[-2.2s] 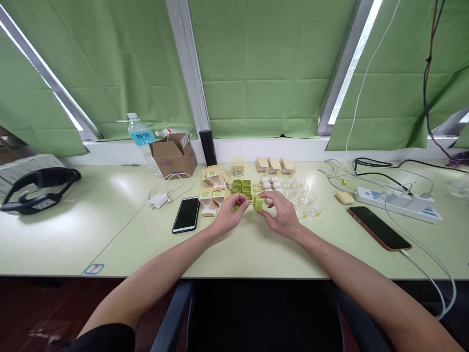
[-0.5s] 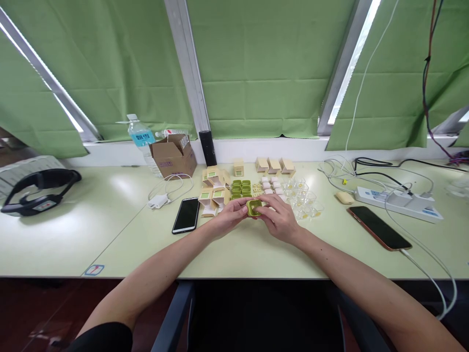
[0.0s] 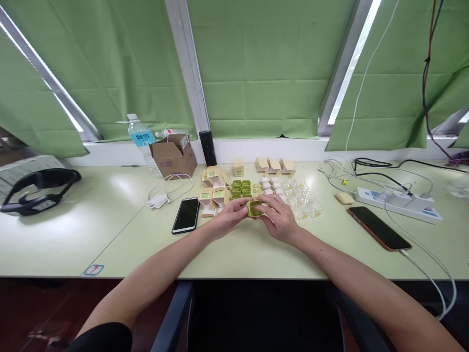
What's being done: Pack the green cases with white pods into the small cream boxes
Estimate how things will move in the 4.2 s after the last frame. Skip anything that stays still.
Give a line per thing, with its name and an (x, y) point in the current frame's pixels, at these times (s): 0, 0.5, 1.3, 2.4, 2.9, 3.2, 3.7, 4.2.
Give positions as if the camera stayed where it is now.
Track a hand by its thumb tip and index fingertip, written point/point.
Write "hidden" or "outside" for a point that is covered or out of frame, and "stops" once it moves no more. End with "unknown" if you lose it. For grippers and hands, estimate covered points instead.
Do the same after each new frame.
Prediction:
green case with yellow loop: (255, 208) (249, 200) (243, 196) (251, 200) (253, 202) stops
white pod: hidden hidden (279, 199) (260, 201) stops
left hand: (250, 210)/(258, 202) (245, 203)/(251, 195) (239, 197)/(245, 190) (252, 204)/(249, 195) (255, 206)/(253, 196) (255, 207)/(253, 197) (256, 208)/(254, 197) (256, 212)/(253, 195)
right hand: (260, 213)/(252, 211) (265, 205)/(261, 192) (286, 200)/(281, 199) (260, 204)/(259, 199) (259, 204)/(258, 201) (259, 204)/(257, 203) (260, 202)/(257, 202) (257, 204)/(256, 203)

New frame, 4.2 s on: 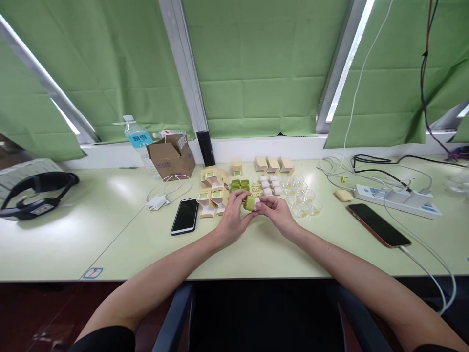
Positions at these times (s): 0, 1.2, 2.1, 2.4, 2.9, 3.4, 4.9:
green case with yellow loop: (250, 203) (249, 204) (248, 205) (248, 205) (248, 205) (249, 205) (243, 195)
white pod: (258, 203) (253, 208) (251, 207) (250, 206) (251, 206) (252, 207) (244, 197)
clear plastic case base: (298, 212) (298, 212) (298, 212) (298, 212) (298, 212) (298, 212) (274, 213)
left hand: (255, 211)/(252, 194) (258, 207)/(256, 209) (258, 208)/(258, 205) (257, 208)/(256, 207) (257, 208)/(254, 208) (254, 210)/(255, 207) (242, 198)/(247, 189)
right hand: (256, 204)/(255, 202) (257, 211)/(250, 203) (255, 211)/(248, 201) (255, 212)/(248, 201) (258, 211)/(249, 201) (257, 210)/(249, 200) (279, 214)/(276, 217)

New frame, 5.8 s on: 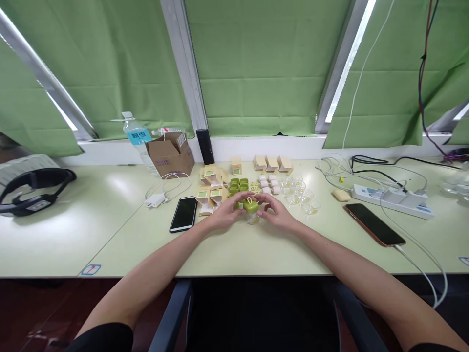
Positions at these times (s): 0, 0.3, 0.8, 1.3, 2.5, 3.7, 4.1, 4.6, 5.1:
left hand: (247, 211)/(254, 195) (250, 211)/(256, 195) (246, 212)/(253, 201) (247, 213)/(254, 204) (251, 219)/(250, 211) (246, 215)/(250, 211) (244, 213)/(249, 210) (243, 211)/(248, 208) (243, 208)/(248, 206)
right hand: (256, 213)/(253, 199) (256, 209)/(253, 197) (254, 214)/(251, 200) (256, 216)/(252, 204) (259, 217)/(257, 209) (264, 217)/(257, 209) (274, 193)/(267, 189) (270, 173)/(264, 165) unknown

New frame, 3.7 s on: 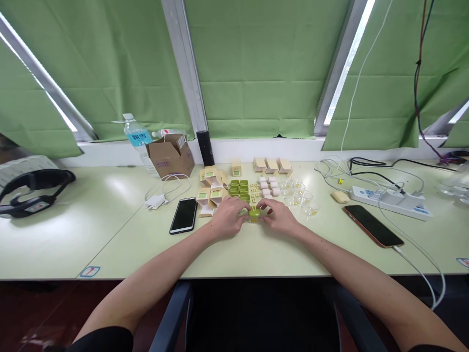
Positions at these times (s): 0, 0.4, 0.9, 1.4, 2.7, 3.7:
small cream box: (259, 165) (259, 165) (259, 165) hidden (243, 175) (258, 189)
left hand: (246, 217)/(250, 212) (244, 214)/(249, 212) (243, 212)/(248, 210) (243, 209)/(248, 208) (238, 177)/(234, 176) unknown
right hand: (264, 218)/(257, 211) (273, 195)/(267, 191) (269, 174)/(264, 167) unknown

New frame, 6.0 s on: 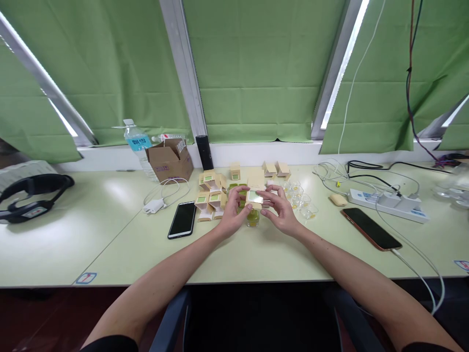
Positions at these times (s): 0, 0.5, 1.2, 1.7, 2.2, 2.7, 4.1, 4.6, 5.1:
green case with yellow loop: (253, 218) (253, 218) (253, 218) (253, 218) (253, 218) (253, 218) (281, 185) (282, 185) (279, 188)
clear plastic case base: (253, 224) (253, 224) (253, 224) (253, 224) (253, 224) (253, 224) (274, 191) (275, 191) (275, 195)
small cream box: (255, 195) (256, 195) (256, 194) (256, 194) (256, 195) (253, 195) (260, 210) (256, 215) (256, 215)
right hand: (261, 210)/(257, 193) (259, 209)/(257, 193) (261, 206)/(258, 193) (261, 206)/(257, 194) (261, 205)/(257, 195) (258, 210)/(253, 195) (276, 191)/(283, 178) (277, 191)/(285, 180) (275, 194)/(282, 182)

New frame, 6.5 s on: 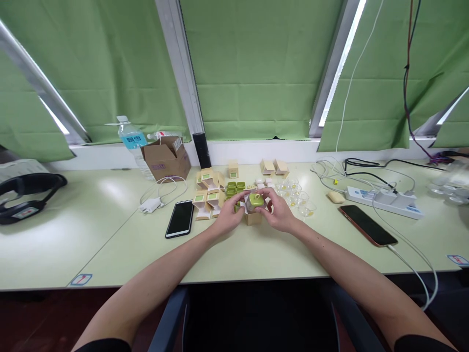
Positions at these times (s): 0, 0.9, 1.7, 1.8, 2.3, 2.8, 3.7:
left hand: (243, 208)/(252, 192) (244, 208)/(252, 192) (245, 206)/(251, 191) (244, 203)/(251, 192) (252, 203)/(246, 192) (250, 205)/(252, 202) (247, 211)/(249, 212)
right hand: (257, 209)/(257, 197) (257, 201)/(255, 204) (257, 199)/(254, 200) (263, 194)/(260, 194) (254, 203)/(256, 193) (259, 201)/(258, 201) (260, 209)/(260, 213)

